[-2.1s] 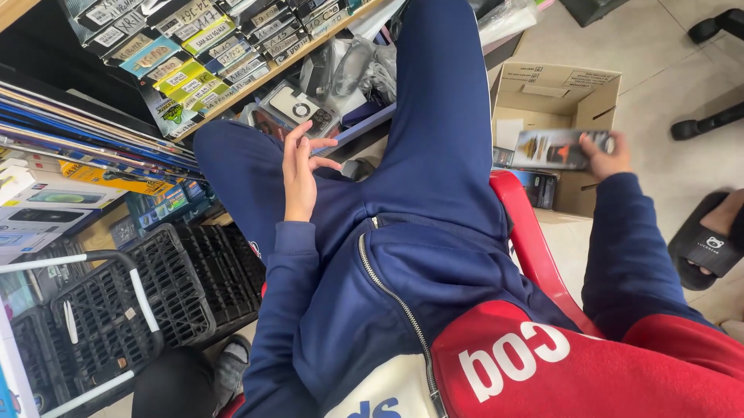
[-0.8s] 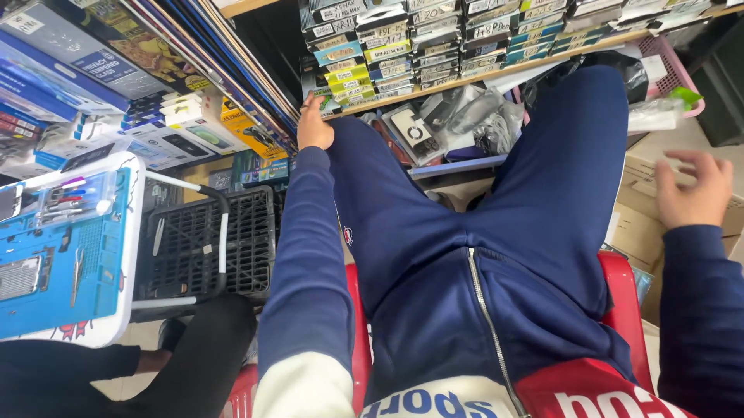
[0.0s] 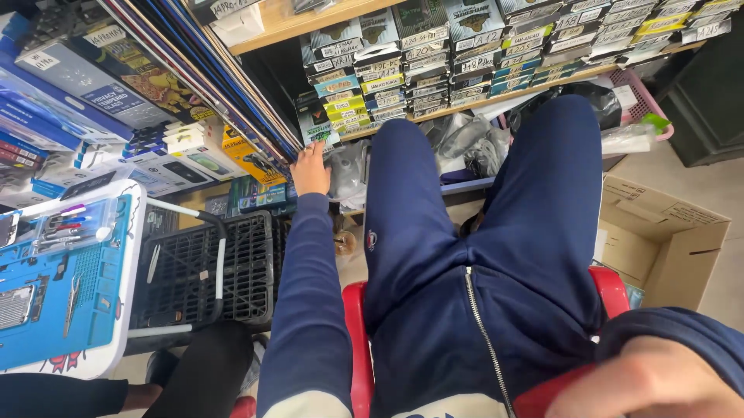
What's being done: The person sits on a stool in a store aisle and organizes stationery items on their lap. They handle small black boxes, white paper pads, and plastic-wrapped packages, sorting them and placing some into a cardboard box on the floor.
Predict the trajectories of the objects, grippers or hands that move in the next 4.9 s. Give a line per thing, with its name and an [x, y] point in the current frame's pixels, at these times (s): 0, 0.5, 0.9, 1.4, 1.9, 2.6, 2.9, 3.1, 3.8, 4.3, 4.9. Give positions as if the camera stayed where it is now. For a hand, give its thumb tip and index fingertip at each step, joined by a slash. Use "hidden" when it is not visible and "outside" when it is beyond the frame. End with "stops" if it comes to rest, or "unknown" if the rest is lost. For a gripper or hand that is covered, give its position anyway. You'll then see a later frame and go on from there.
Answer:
Anti Static screen protector box: [314, 122] [316, 118] [320, 128] [320, 154] [436, 140] [483, 149] [483, 149] [485, 147] stops
left hand: [328, 169]/[323, 144] [334, 162]/[328, 132] [328, 154]/[330, 139] [322, 183]/[315, 172] [388, 159]/[396, 155] [437, 180]/[446, 174] [438, 179]/[447, 175] [438, 177]/[442, 166] [446, 182]/[441, 169] [440, 177]/[435, 166] [442, 174]/[440, 164]
right hand: outside [597, 268]/[599, 245] [529, 128]/[521, 128] [497, 142]/[491, 148] [469, 159]/[448, 156] [485, 146]/[480, 143] [487, 147]/[481, 147] [480, 150]/[478, 148] [495, 141]/[485, 148] [493, 146]/[479, 148] [487, 149]/[476, 151]

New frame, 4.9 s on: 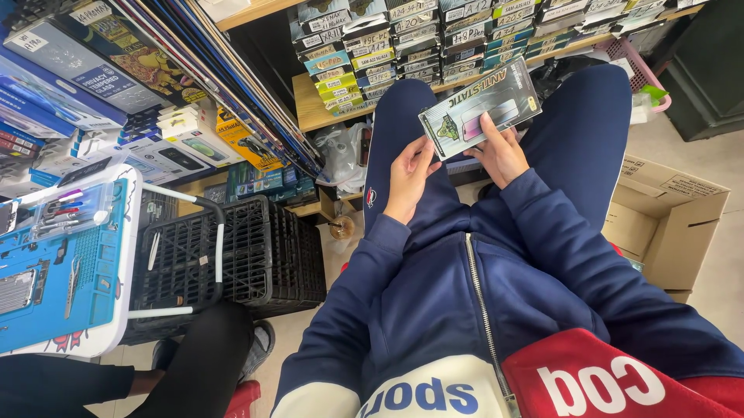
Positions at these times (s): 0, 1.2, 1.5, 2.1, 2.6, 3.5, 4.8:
Anti Static screen protector box: [480, 108] [450, 109] [493, 83] [510, 108] [464, 135] [483, 109] [483, 109]
stack of white paper sleeves: hidden hidden [416, 146] [406, 131] [429, 172] [450, 182] [445, 169]
left hand: [435, 142]/[434, 134] [423, 150]/[427, 140] [428, 147]/[419, 133] [387, 133]/[374, 134] [420, 146]/[426, 145] [460, 175]/[451, 155] [429, 152]/[423, 143]
right hand: [480, 115]/[469, 118] [442, 117]/[458, 125] [503, 77]/[500, 93] [505, 102]/[499, 108] [472, 126]/[476, 134] [483, 127]/[467, 128] [457, 145]/[460, 134]

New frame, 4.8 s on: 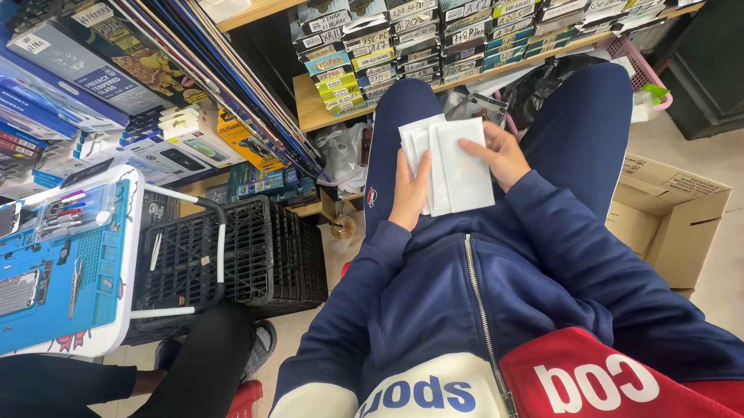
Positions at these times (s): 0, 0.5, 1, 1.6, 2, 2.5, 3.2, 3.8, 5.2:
stack of white paper sleeves: [446, 166] [447, 160] [448, 160] [453, 154] [452, 159] [457, 149] [454, 150] [454, 150] [441, 164]
left hand: [430, 149]/[424, 140] [417, 147]/[416, 139] [425, 148]/[414, 134] [429, 149]/[408, 131] [423, 148]/[410, 131] [419, 146]/[399, 129] [419, 145]/[401, 129] [419, 146]/[401, 129] [455, 156]/[444, 146]
right hand: [458, 142]/[461, 131] [466, 130]/[472, 131] [461, 131]/[466, 136] [477, 116]/[475, 125] [467, 124]/[467, 136] [500, 105]/[494, 118] [492, 102]/[489, 118] [490, 104]/[489, 118] [474, 134]/[469, 128]

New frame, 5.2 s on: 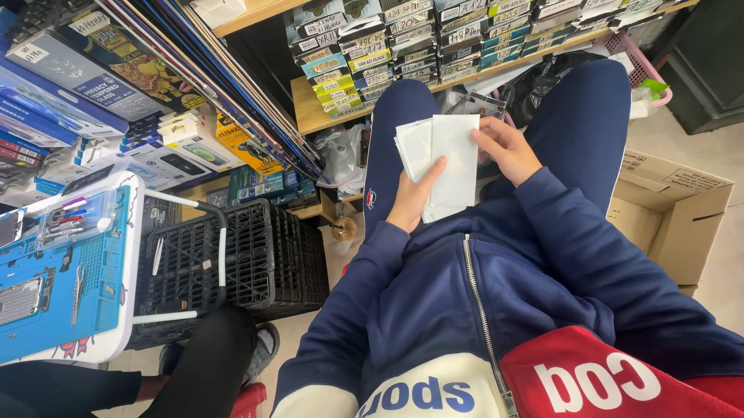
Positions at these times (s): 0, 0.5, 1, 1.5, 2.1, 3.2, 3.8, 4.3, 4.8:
stack of white paper sleeves: [439, 165] [442, 171] [441, 169] [446, 172] [445, 174] [443, 175] [448, 180] stops
black screen protector with gold logo: hidden hidden hidden hidden hidden [484, 136] [474, 143] [483, 115] [466, 126]
left hand: [452, 157]/[442, 147] [441, 141]/[438, 153] [461, 165]/[445, 156] [465, 176]/[449, 159] [466, 180]/[454, 160] [445, 157]/[400, 129] [460, 166]/[456, 159] [452, 161]/[451, 158] [445, 156]/[449, 155]
right hand: [472, 134]/[467, 128] [465, 142]/[465, 125] [466, 140]/[470, 123] [490, 116]/[474, 129] [467, 140]/[467, 143] [495, 108]/[493, 111] [485, 115]/[483, 122] [503, 104]/[496, 111] [482, 118]/[478, 122]

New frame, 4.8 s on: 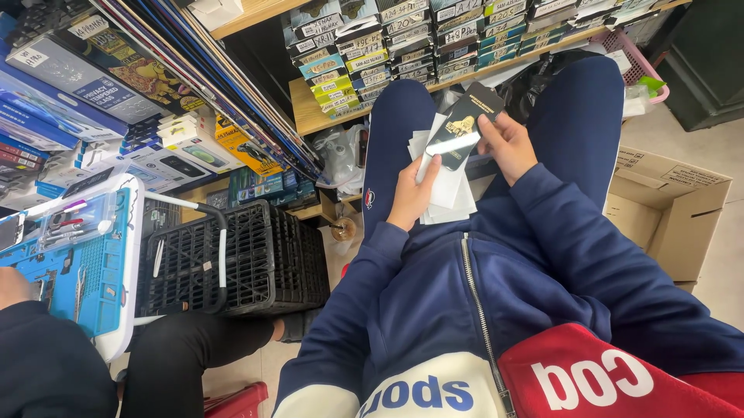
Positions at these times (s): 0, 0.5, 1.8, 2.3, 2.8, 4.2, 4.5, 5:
black screen protector with gold logo: [464, 125] [456, 125] [460, 131] [460, 133] [456, 129] [440, 118] [451, 125] [454, 128]
left hand: [442, 155]/[447, 154] [437, 153]/[440, 148] [442, 155]/[445, 153] [442, 155]/[445, 151] [440, 153]/[443, 148] [425, 148]/[425, 142] [435, 152]/[436, 146] [437, 152]/[440, 148]
right hand: [479, 117]/[476, 121] [452, 147]/[433, 142] [473, 126]/[472, 95] [470, 128]/[472, 96] [471, 128]/[477, 93] [450, 156]/[435, 151] [470, 130]/[475, 93] [468, 129]/[471, 94]

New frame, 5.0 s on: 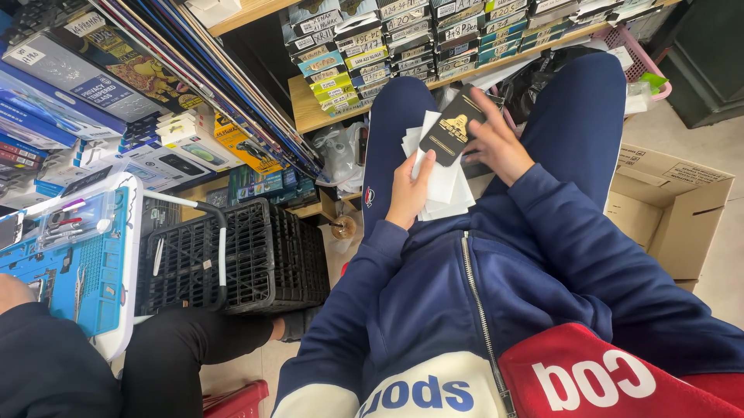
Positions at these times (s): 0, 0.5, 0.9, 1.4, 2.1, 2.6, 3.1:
black screen protector with gold logo: [455, 125] [462, 126] [463, 127] [458, 128] [447, 120] [444, 118] [443, 115]
right hand: [468, 126]/[472, 90] [449, 156]/[437, 130] [449, 155]/[438, 128] [469, 128]/[480, 89] [461, 137]/[461, 103] [460, 140]/[457, 109] [457, 143]/[447, 131]

